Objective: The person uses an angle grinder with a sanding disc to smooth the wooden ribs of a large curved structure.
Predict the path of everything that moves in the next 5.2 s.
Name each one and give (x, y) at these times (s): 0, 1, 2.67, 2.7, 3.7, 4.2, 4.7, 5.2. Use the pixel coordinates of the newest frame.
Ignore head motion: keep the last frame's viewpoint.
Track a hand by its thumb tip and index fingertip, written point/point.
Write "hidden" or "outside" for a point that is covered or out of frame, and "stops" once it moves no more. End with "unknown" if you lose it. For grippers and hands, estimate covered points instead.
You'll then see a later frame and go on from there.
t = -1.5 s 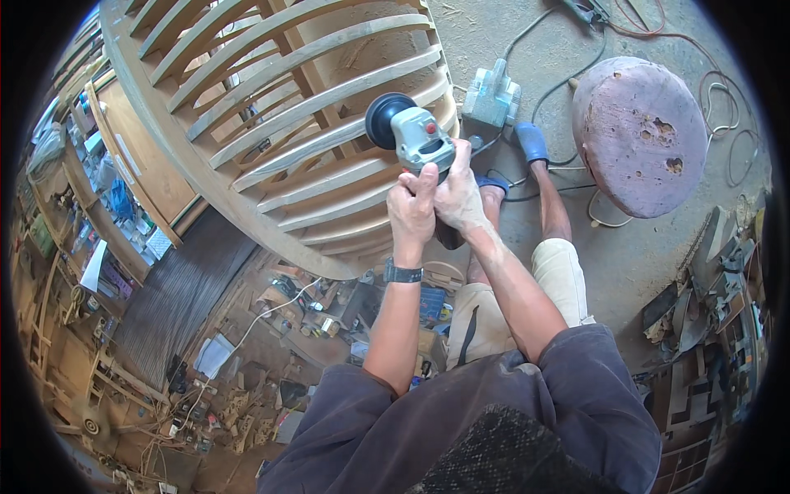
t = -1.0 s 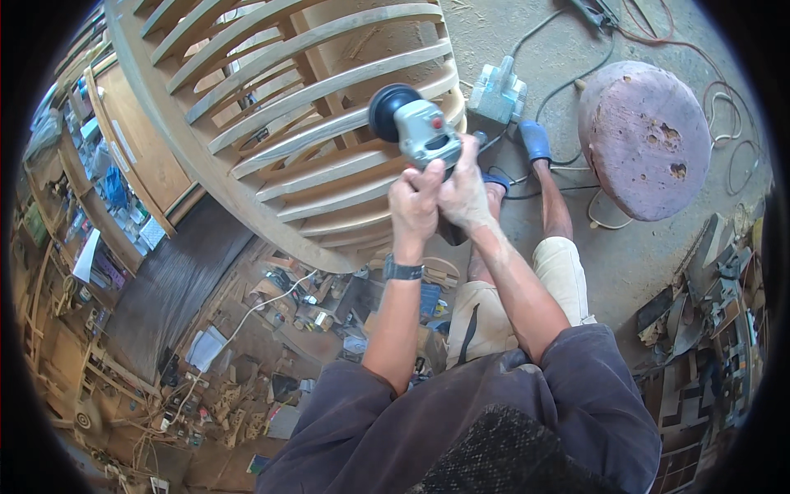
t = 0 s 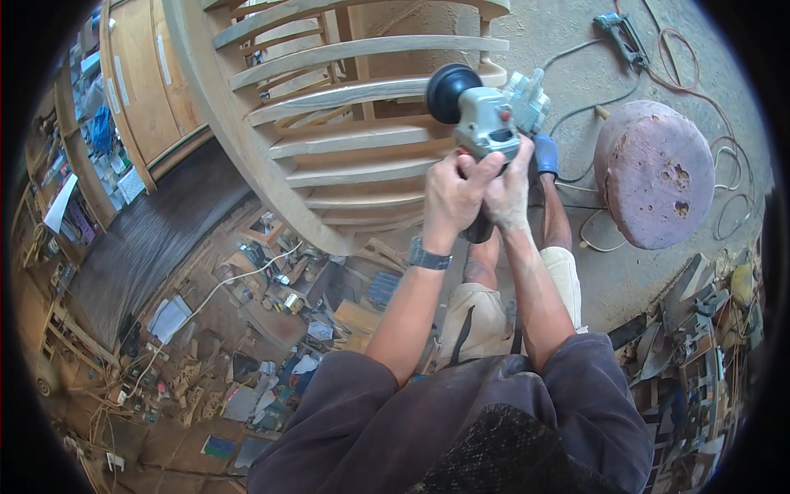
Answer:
angle grinder with sanding disc: (486, 128) (439, 135) (301, 153) (297, 153) (345, 137) (336, 144) (449, 140) (335, 143)
left hand: (498, 159)/(479, 169) (431, 170)/(445, 176) (295, 186)/(354, 155) (289, 187)/(348, 154) (324, 174)/(378, 177) (315, 181)/(369, 169) (432, 172)/(446, 177) (315, 177)/(355, 134)
right hand: (462, 160)/(511, 133) (421, 177)/(470, 125) (313, 188)/(341, 122) (309, 189)/(333, 124) (336, 178)/(376, 117) (327, 184)/(368, 123) (420, 175)/(480, 132) (335, 184)/(373, 119)

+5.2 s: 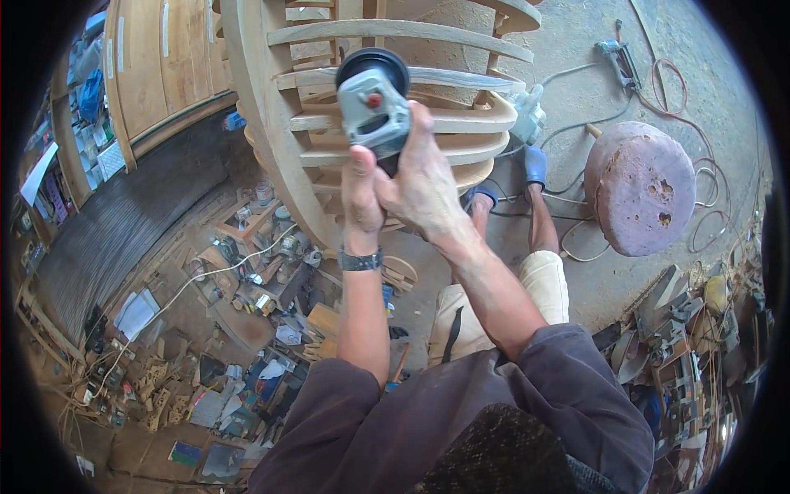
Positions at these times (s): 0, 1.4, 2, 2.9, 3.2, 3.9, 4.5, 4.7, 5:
angle grinder with sanding disc: (373, 119) (495, 126) (486, 123) (486, 118) (519, 127) (457, 112) (349, 115) (406, 116) (471, 119)
left hand: (355, 149)/(388, 116) (502, 148)/(480, 170) (499, 147)/(480, 174) (491, 145)/(471, 168) (529, 151)/(498, 175) (454, 141)/(448, 170) (332, 146)/(362, 112) (389, 144)/(423, 150) (464, 150)/(462, 164)
right hand: (365, 163)/(417, 101) (471, 151)/(517, 123) (468, 152)/(515, 123) (462, 150)/(506, 125) (494, 149)/(532, 135) (428, 150)/(485, 115) (347, 158)/(387, 106) (393, 156)/(446, 107) (455, 153)/(500, 116)

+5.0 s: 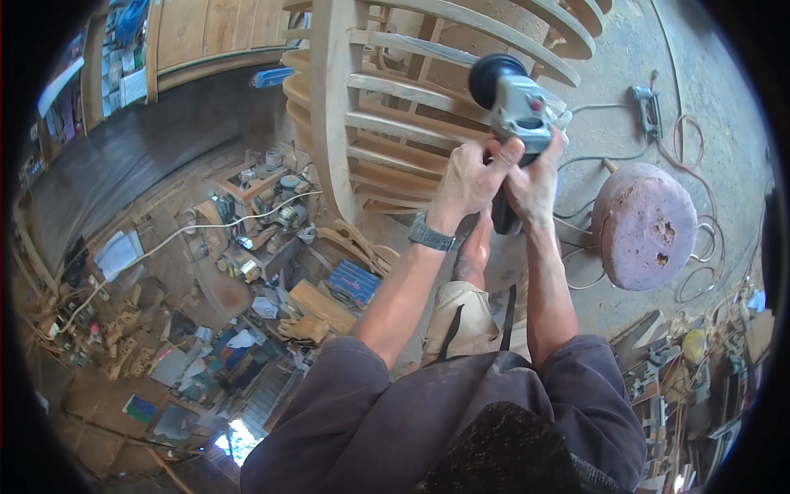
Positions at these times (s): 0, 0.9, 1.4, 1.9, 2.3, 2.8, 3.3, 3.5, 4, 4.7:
angle grinder with sanding disc: (521, 119) (449, 116) (482, 143) (460, 143) (392, 116) (422, 119) (448, 141) (458, 147) (398, 116) (388, 68)
left hand: (514, 142)/(501, 158) (320, 80)/(339, 90) (319, 74)/(339, 89) (316, 70)/(340, 82) (319, 72)/(344, 88) (327, 74)/(351, 88) (320, 75)/(344, 93) stops
right hand: (499, 145)/(545, 123) (415, 141)/(480, 114) (451, 163)/(512, 144) (425, 162)/(487, 143) (368, 144)/(426, 111) (396, 141)/(462, 123) (414, 153)/(478, 143) (422, 157)/(486, 147) (371, 141)/(434, 111) (356, 96)/(422, 66)

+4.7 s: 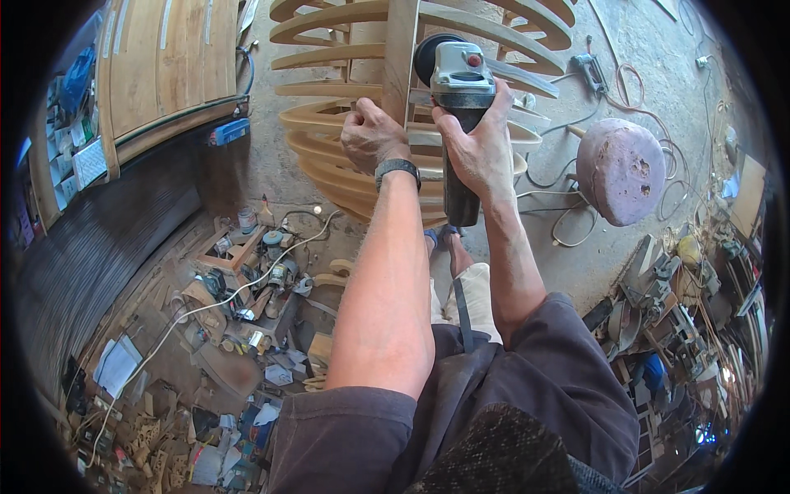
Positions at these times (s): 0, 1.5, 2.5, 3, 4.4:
angle grinder with sanding disc: (462, 84) (466, 47) (462, 43) (459, 40) (461, 86)
right hand: (439, 112)/(485, 81) (439, 72)/(498, 40) (435, 68)/(493, 36) (434, 66)/(490, 35) (438, 113)/(496, 76)

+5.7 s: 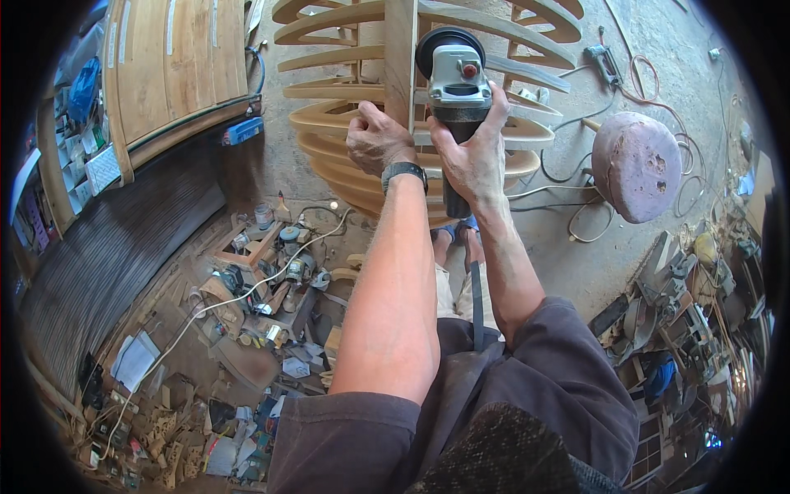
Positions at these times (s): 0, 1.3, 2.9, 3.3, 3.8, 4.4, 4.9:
angle grinder with sanding disc: (459, 93) (495, 106) (530, 111) (509, 103) (492, 102) (498, 100) (516, 107)
right hand: (435, 124)/(491, 83) (463, 128)/(521, 99) (494, 121)/(545, 109) (481, 120)/(536, 105) (470, 122)/(522, 100) (468, 115)/(522, 99) (480, 119)/(533, 106)

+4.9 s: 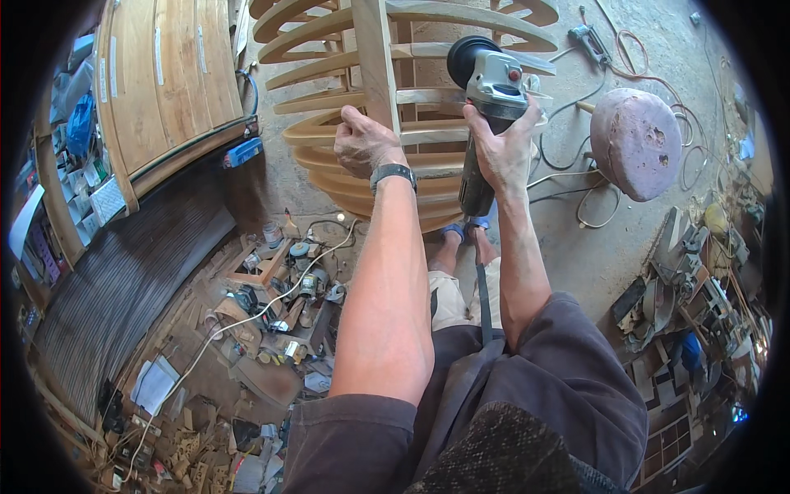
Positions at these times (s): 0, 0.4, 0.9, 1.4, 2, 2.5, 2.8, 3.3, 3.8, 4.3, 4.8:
angle grinder with sanding disc: (497, 94) (447, 91) (445, 87) (495, 85) (486, 136) (443, 130) (437, 132) (447, 137) (435, 130) (454, 137) (499, 148)
left hand: (341, 107)/(370, 127) (341, 108)/(367, 127) (343, 110)/(366, 124) (339, 110)/(367, 128) (342, 106)/(361, 119) (349, 98)/(368, 107) stops
right hand: (463, 110)/(516, 90) (426, 117)/(474, 80) (422, 114)/(472, 77) (470, 104)/(519, 80) (463, 159)/(512, 129) (421, 159)/(469, 120) (416, 159)/(465, 121) (420, 161)/(472, 125) (410, 157)/(465, 118) (427, 161)/(481, 128) (464, 162)/(521, 143)

